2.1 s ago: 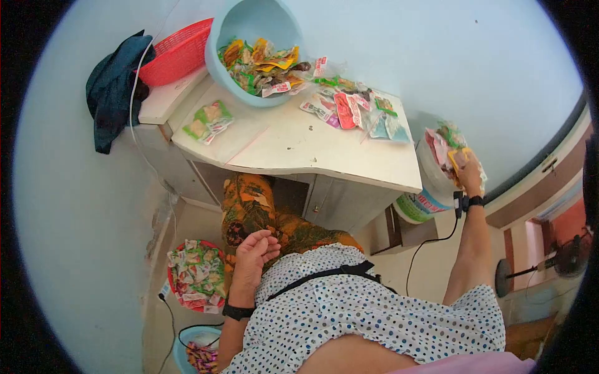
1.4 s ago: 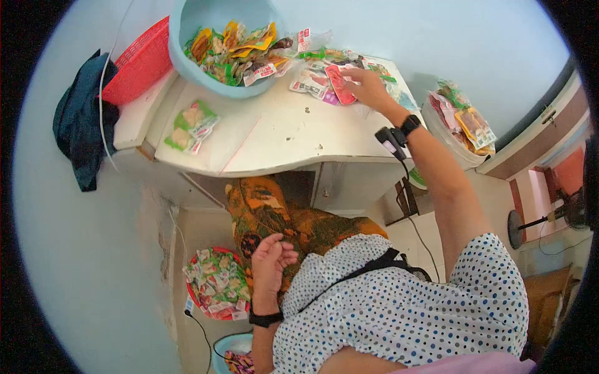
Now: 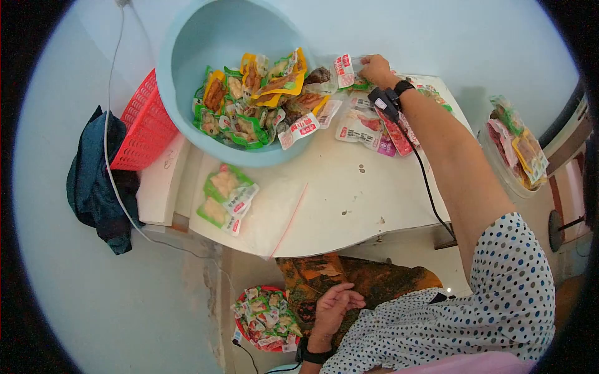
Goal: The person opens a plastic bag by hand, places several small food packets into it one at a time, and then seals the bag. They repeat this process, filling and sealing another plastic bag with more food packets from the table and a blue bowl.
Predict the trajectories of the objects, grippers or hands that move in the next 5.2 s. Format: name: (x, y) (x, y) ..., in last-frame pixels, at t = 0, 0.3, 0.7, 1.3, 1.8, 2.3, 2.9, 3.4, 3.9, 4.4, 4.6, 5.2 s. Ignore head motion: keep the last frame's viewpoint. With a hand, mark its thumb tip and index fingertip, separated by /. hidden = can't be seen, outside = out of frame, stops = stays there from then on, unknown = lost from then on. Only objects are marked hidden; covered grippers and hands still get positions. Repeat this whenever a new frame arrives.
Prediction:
clear plastic zip bag: (341, 67) (347, 64) (408, 68) (361, 327) (373, 341) (403, 327) (403, 335) (384, 329) (395, 342) (395, 357) (378, 373) (350, 364)
left hand: (346, 295)/(352, 285) (344, 294)/(350, 284) (346, 304)/(351, 289) (377, 326)/(363, 293) (312, 327)/(350, 306) (332, 325)/(359, 309) (353, 318)/(354, 311) (323, 310)/(332, 317) (328, 326)/(339, 329) (294, 357)/(315, 361) (303, 373)/(325, 370) (297, 356)/(311, 354)
right hand: (361, 69)/(362, 64) (369, 55)/(371, 55) (439, 59)/(433, 66) (403, 281)/(397, 276) (414, 302)/(410, 299) (422, 287)/(417, 288) (426, 324)/(420, 302) (408, 322)/(394, 308) (413, 330)/(388, 323) (428, 296)/(423, 297) (432, 287)/(426, 291) (416, 295)/(411, 300)

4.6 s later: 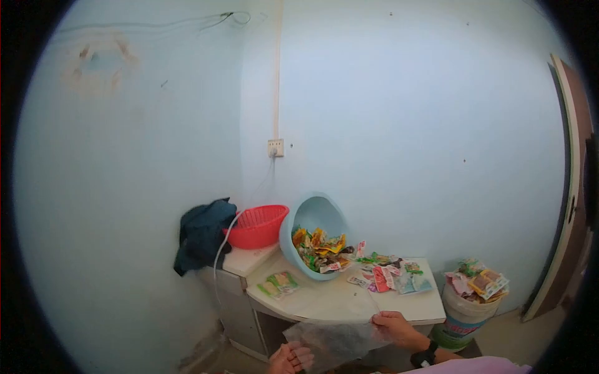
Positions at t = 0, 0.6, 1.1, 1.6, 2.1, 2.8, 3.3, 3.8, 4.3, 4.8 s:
clear plastic zip bag: (334, 342) (322, 333) (325, 342) (320, 354) (327, 339) (305, 336) (272, 340) (269, 357) (279, 350) (289, 344)
left hand: (286, 343)/(299, 351) (282, 347)/(290, 354) (288, 349)/(284, 350) (278, 347)/(284, 353) (287, 346)/(293, 353) (291, 351)/(277, 344) (284, 346)/(274, 341) (307, 351)/(296, 349) (319, 359)/(304, 349) (312, 360)/(304, 345)
right hand: (374, 318)/(372, 323) (364, 321)/(362, 327) (366, 329)/(364, 334) (356, 343)/(358, 349) (365, 333)/(365, 338) (334, 336)/(340, 341) (310, 337)/(318, 342) (301, 347)/(307, 354) (307, 345)/(306, 357) (308, 348)/(313, 355)

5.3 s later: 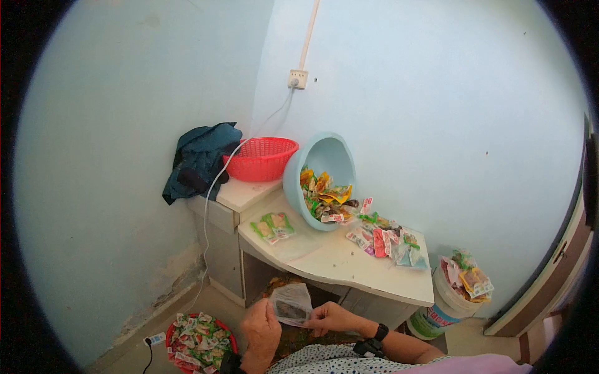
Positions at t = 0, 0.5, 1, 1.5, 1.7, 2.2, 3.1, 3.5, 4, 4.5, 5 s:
clear plastic zip bag: (290, 304) (269, 292) (281, 298) (300, 303) (313, 299) (342, 280) (311, 251) stops
yellow-edged meat snack packet: hidden hidden hidden hidden hidden hidden (344, 191) (344, 191) (340, 194) (383, 220) (373, 250)
left hand: (273, 306)/(270, 302) (296, 318)/(296, 313) (303, 316)/(300, 313) (313, 313)/(312, 307) (322, 316)/(322, 309) (337, 281)/(341, 278) (334, 263)/(337, 259) (337, 265)/(337, 262) (337, 263)/(338, 260) (341, 259)/(341, 256) (338, 257)/(338, 254)
right hand: (305, 325)/(312, 329) (315, 303)/(318, 290) (326, 300)/(326, 299) (328, 305)/(334, 308) (334, 303)/(341, 307) (351, 272)/(355, 272) (344, 252)/(343, 248) (355, 207)/(354, 212) (345, 193)/(346, 200) (393, 210)/(393, 212) (370, 256)/(369, 240)

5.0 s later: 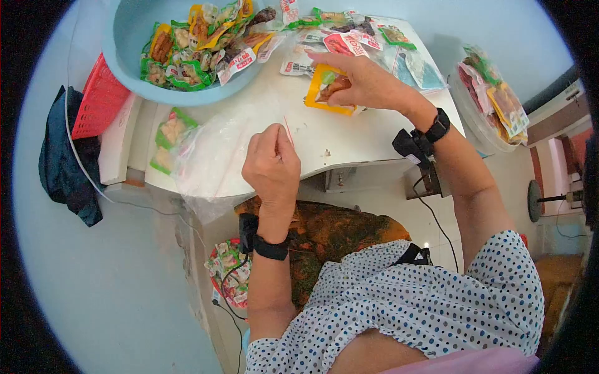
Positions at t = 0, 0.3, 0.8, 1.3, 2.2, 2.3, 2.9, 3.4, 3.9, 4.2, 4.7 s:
clear plastic zip bag: (226, 159) (231, 152) (236, 150) (229, 148) (226, 144) (226, 142) (258, 136) (243, 141) stops
yellow-edged meat snack packet: (335, 91) (341, 93) (350, 91) (345, 82) (308, 114) (306, 111) (250, 130) (237, 144) (223, 155) stops
left hand: (280, 131)/(277, 126) (284, 126)/(280, 123) (288, 125)/(285, 121) (283, 135)/(282, 127) (287, 136)/(282, 129) (289, 142)/(284, 131) (313, 133)/(310, 121) (291, 130)/(289, 120) (280, 130)/(274, 121) (288, 132)/(279, 120) (291, 132)/(284, 122)
right hand: (333, 97)/(317, 68) (361, 108)/(355, 90) (346, 84)/(336, 76) (362, 80)/(353, 74) (337, 105)/(324, 94) (338, 104)/(325, 92) (294, 121)/(281, 117) (279, 135)/(278, 126) (281, 87)/(290, 97) (225, 23)/(232, 37) (212, 24)/(218, 30)

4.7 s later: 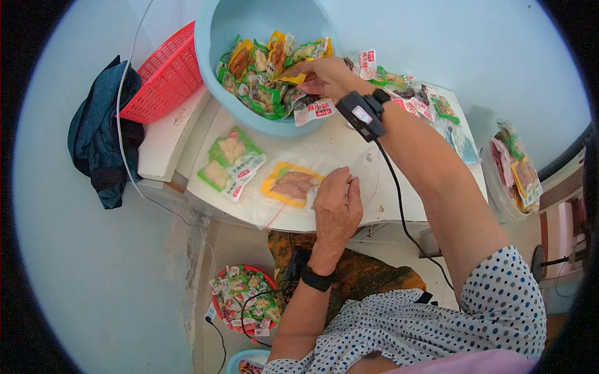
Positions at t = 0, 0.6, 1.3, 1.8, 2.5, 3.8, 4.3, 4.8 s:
clear plastic zip bag: (309, 182) (316, 187) (318, 188) (313, 184) (312, 186) (319, 178) (322, 178) (328, 173)
yellow-edged meat snack packet: (296, 185) (304, 186) (306, 186) (300, 186) (299, 187) (300, 189) (300, 190) (309, 184)
yellow-edged meat snack packet: (298, 75) (398, 132) (387, 175) (380, 191) (402, 181) (330, 165) (321, 163) (325, 161)
left hand: (353, 181)/(348, 171) (353, 179)/(348, 175) (347, 176)/(342, 177) (357, 182)/(352, 176) (354, 186)/(354, 178) (368, 201)/(371, 186) (371, 200)/(374, 186) (367, 201)/(368, 187)
right hand: (296, 63)/(300, 70) (416, 106)/(413, 107) (380, 152)/(375, 150) (363, 174)/(362, 166) (420, 177)/(420, 174) (355, 162)/(347, 152) (340, 153)/(330, 143) (344, 169)/(349, 147)

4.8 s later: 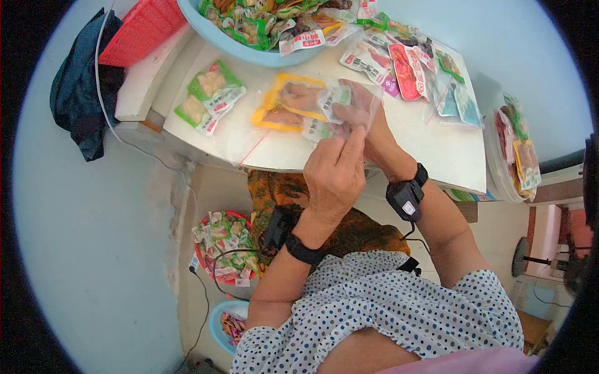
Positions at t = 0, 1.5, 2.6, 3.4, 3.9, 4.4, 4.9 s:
clear plastic zip bag: (314, 108) (324, 104) (325, 108) (333, 110) (329, 111) (319, 108) (312, 109)
yellow-edged meat snack packet: (290, 119) (293, 113) (296, 115) (313, 120) (309, 119) (298, 117) (293, 116)
yellow-edged meat snack packet: (313, 98) (313, 87) (315, 89) (334, 95) (329, 96) (316, 92) (310, 92)
yellow-edged meat snack packet: (330, 24) (330, 24) (391, 26) (403, 136) (396, 144) (393, 135) (394, 141)
left hand: (356, 145)/(359, 128) (354, 127)/(353, 123) (353, 129)/(352, 125) (363, 128)/(377, 106) (354, 136)/(373, 120) (352, 137)/(364, 119) (348, 139)/(358, 122)
right hand: (333, 107)/(341, 85) (375, 36)/(374, 31) (409, 24)/(409, 28) (406, 111)/(401, 120) (397, 117)/(385, 119) (430, 140)/(408, 125) (414, 138)/(407, 123)

